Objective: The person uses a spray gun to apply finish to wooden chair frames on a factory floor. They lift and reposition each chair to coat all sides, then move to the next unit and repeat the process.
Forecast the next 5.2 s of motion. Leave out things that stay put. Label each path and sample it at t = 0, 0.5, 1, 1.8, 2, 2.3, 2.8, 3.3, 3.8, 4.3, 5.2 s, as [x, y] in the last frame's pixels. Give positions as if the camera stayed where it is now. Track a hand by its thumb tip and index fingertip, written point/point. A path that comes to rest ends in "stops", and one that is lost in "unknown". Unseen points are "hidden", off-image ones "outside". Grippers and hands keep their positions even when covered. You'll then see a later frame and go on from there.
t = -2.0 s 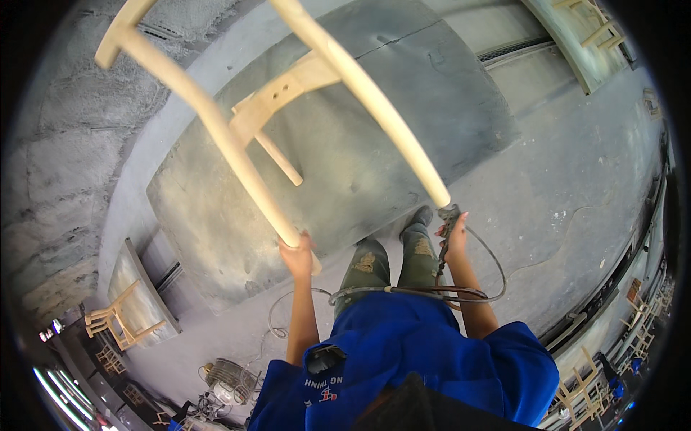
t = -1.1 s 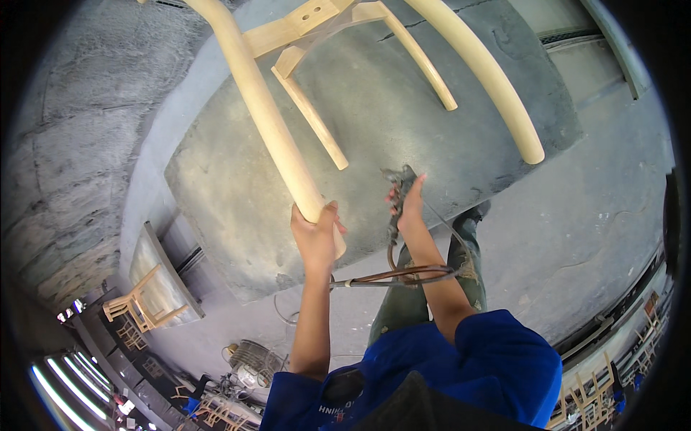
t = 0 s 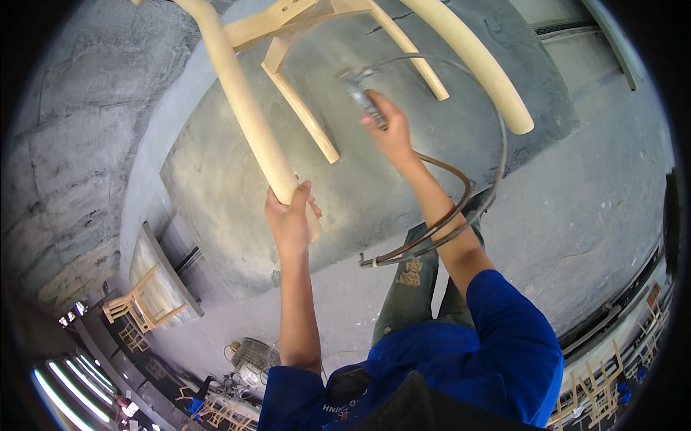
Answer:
light wooden chair frame: [286, 16] [275, 28] [250, 32] [271, 92] [279, 90] [270, 118] [289, 111] [293, 113] [300, 111] [289, 113] [300, 96]
metal spray gun: [363, 95] [403, 103] [363, 167] [483, 222] [524, 273] [162, 360] hidden hidden hidden hidden hidden
gray and brown spray hoses: [426, 244] [434, 270] [444, 349] [490, 391] [498, 412] [474, 425] [511, 371] [599, 378] hidden hidden outside
left hand: [306, 182]/[297, 179] [293, 177]/[287, 177] [301, 190]/[296, 191] [342, 243]/[333, 242] [343, 243]/[333, 241] [344, 250]/[333, 247] [348, 253]/[336, 249] [355, 257]/[343, 253] [356, 257]/[344, 253] [357, 253]/[343, 246] [370, 245]/[353, 234]
right hand: [356, 118]/[366, 93] [411, 144]/[398, 104] [396, 197]/[357, 169] [518, 248]/[463, 227] [534, 337]/[503, 238] outside/[211, 231] unknown

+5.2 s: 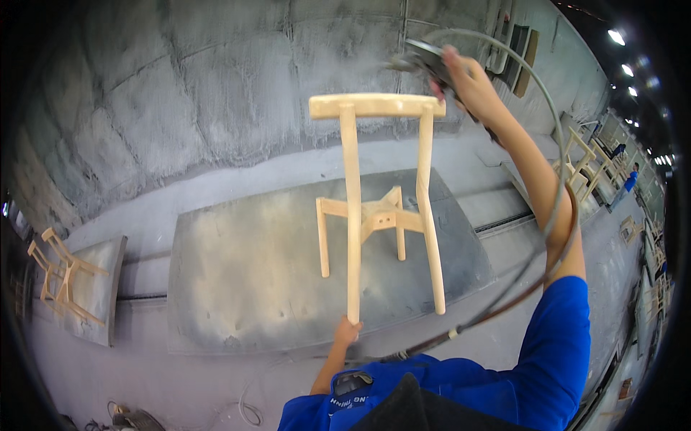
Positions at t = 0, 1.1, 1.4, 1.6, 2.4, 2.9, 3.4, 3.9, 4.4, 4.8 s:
light wooden chair frame: [378, 217] [409, 213] stops
metal spray gun: [434, 67] [534, 179] [542, 187] [575, 198] [474, 296] [475, 291] [435, 290] [416, 310] [448, 303] [372, 303]
gray and brown spray hoses: [491, 312] [484, 330] [472, 372] [478, 370] [433, 359] [467, 353] [460, 347] [427, 341] [421, 370] [379, 347]
left hand: [362, 323]/[350, 317] [366, 329]/[370, 327] [391, 341]/[393, 347] [385, 345]/[386, 353] [343, 360]/[338, 373] [382, 334]/[367, 348] [383, 351]/[373, 363] [341, 335]/[332, 351] [328, 330]/[316, 343] [267, 340]/[266, 355]
right hand: [443, 50]/[437, 85] [557, 154]/[529, 188] [559, 165]/[536, 194] [589, 186]/[570, 205] [490, 293]/[470, 295] [493, 295]/[468, 289] [454, 288]/[429, 290] [433, 301]/[412, 306] [470, 310]/[442, 299] [365, 303]/[369, 310]

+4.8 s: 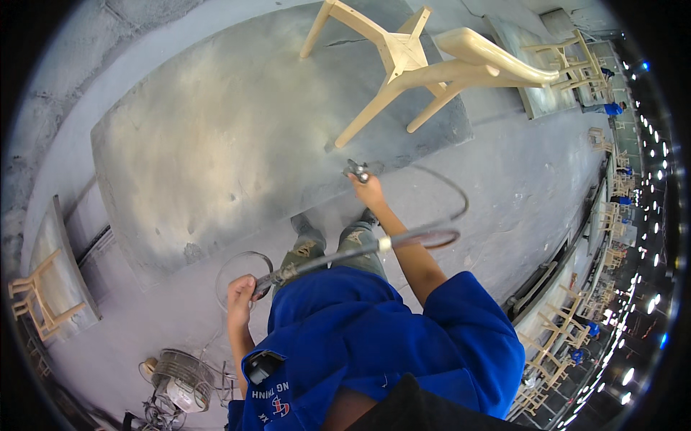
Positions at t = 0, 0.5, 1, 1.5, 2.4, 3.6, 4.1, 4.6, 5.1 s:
light wooden chair frame: [404, 59] [404, 59] [404, 59] [404, 59] [421, 92] [420, 73] stops
metal spray gun: [360, 172] [485, 162] [592, 178] [624, 177] [490, 213] [567, 199] [510, 159] [468, 173] [503, 193]
gray and brown spray hoses: [384, 244] [417, 340] [472, 391] [454, 313] [475, 281] [496, 260] [475, 234] [451, 229] [452, 259]
left hand: [250, 279]/[255, 294] [296, 266]/[294, 279] [330, 261]/[321, 269] [333, 247]/[329, 254] [440, 176]/[436, 147] [394, 214]/[386, 206] [416, 239]/[408, 223] [434, 239]/[428, 222] [395, 251]/[399, 226]
right hand: [351, 174]/[356, 180] [475, 180]/[485, 169] [591, 196]/[573, 184] [618, 169]/[610, 173] [500, 222]/[479, 221] [579, 225]/[555, 191] [522, 166]/[504, 155] [480, 173]/[463, 172] [516, 208]/[499, 185]

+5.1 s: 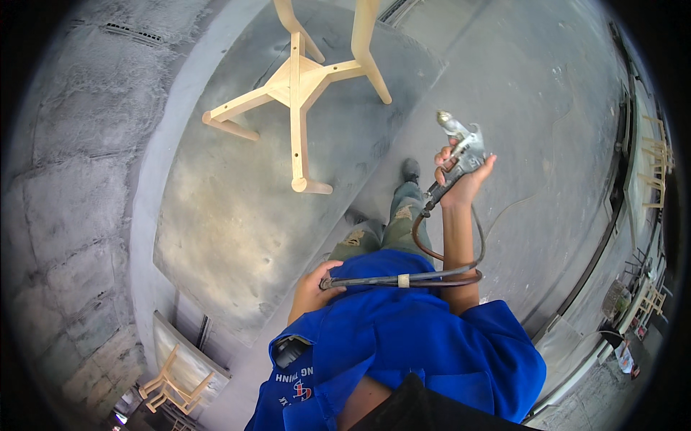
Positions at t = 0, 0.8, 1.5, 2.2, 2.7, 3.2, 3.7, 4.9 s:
metal spray gun: [464, 149] [418, 198] [383, 190] [340, 153] [377, 126] [429, 119] [410, 69] [459, 120]
gray and brown spray hoses: [405, 280] [413, 298] [399, 262] [374, 244] [382, 223] [407, 212] [451, 168] [479, 206]
left hand: [346, 290]/[341, 265] [356, 304]/[349, 279] [348, 287]/[341, 275] [338, 275]/[335, 270] [348, 269]/[344, 261] [358, 242]/[355, 234] [409, 206]/[401, 200] [296, 155]/[306, 170]
right hand: [496, 156]/[451, 142] [445, 189]/[403, 199] [392, 172]/[376, 189] [358, 142]/[336, 154] [400, 131]/[371, 123] [445, 108]/[425, 116] [426, 58]/[406, 67] [473, 107]/[454, 123]

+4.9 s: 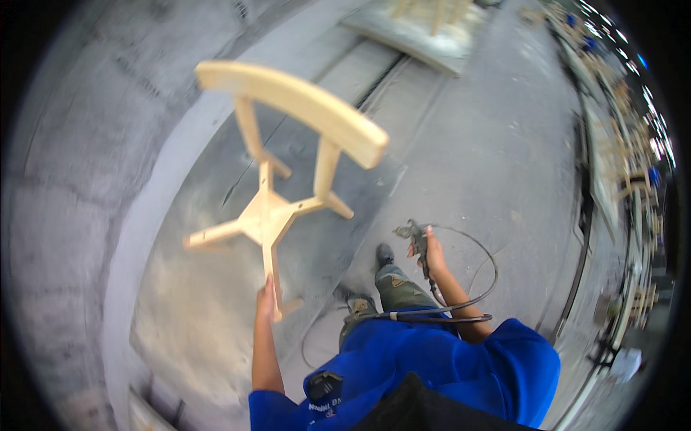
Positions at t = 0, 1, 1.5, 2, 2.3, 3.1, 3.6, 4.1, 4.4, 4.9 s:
light wooden chair frame: [267, 217] [254, 207] [259, 185] stops
metal spray gun: [417, 238] [448, 177] [448, 192] [419, 228] [438, 235] [434, 234] [426, 248] [395, 265] [394, 277] [366, 296]
gray and brown spray hoses: [437, 314] [472, 240] [468, 253] [430, 290] [433, 284] [465, 337] [465, 350] [448, 357] [449, 359] [425, 353]
left hand: [270, 275]/[279, 286] [294, 231]/[304, 231] [366, 244]/[366, 240] [357, 297]/[356, 297] [354, 298]/[349, 300] [389, 386]/[385, 388] [373, 386]/[368, 389] [357, 392]/[352, 396] [354, 392]/[352, 393] [343, 396]/[338, 397]
right hand: [430, 225]/[412, 241] [449, 171]/[441, 187] [443, 193]/[439, 197] [413, 225]/[405, 229] [443, 226]/[431, 246] [444, 223]/[429, 235] [437, 237]/[420, 247] [408, 257]/[390, 269] [404, 268]/[388, 281] [372, 285]/[362, 299]

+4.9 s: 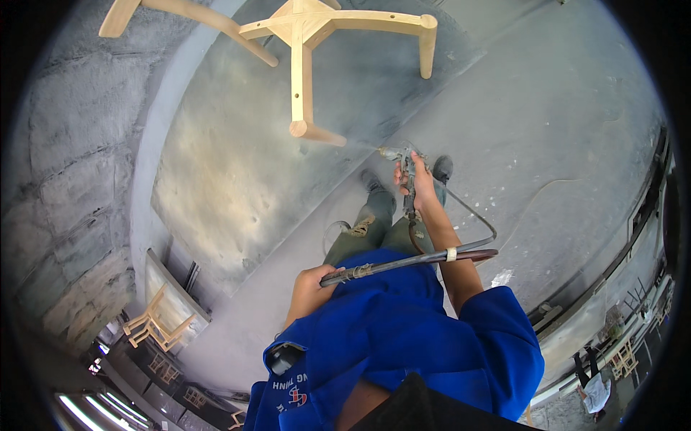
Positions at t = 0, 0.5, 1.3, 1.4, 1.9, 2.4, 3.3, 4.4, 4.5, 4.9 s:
metal spray gun: [405, 163] [387, 119] [408, 82] [410, 86] [417, 47] [383, 5] [182, 82] [88, 120] [76, 132] [93, 67]
gray and brown spray hoses: [450, 254] [420, 234] [412, 209] [416, 208] [415, 226] [422, 212] [278, 292] [249, 330] [240, 328] [253, 295]
left hand: [343, 274]/[338, 274] [322, 281]/[322, 276] [328, 269]/[326, 261] [327, 264]/[325, 257] [300, 237]/[295, 248] [309, 257]/[306, 254] [246, 271]/[248, 281] [238, 254]/[242, 263] [233, 250]/[238, 260] [243, 247]/[246, 257]
right hand: [415, 151]/[400, 164] [397, 109]/[381, 119] [423, 81]/[403, 80] [424, 85]/[405, 85] [423, 40]/[413, 46] outside/[373, 14] [189, 97]/[187, 74] [106, 134]/[91, 118] [91, 144]/[77, 129] [99, 82]/[102, 61]

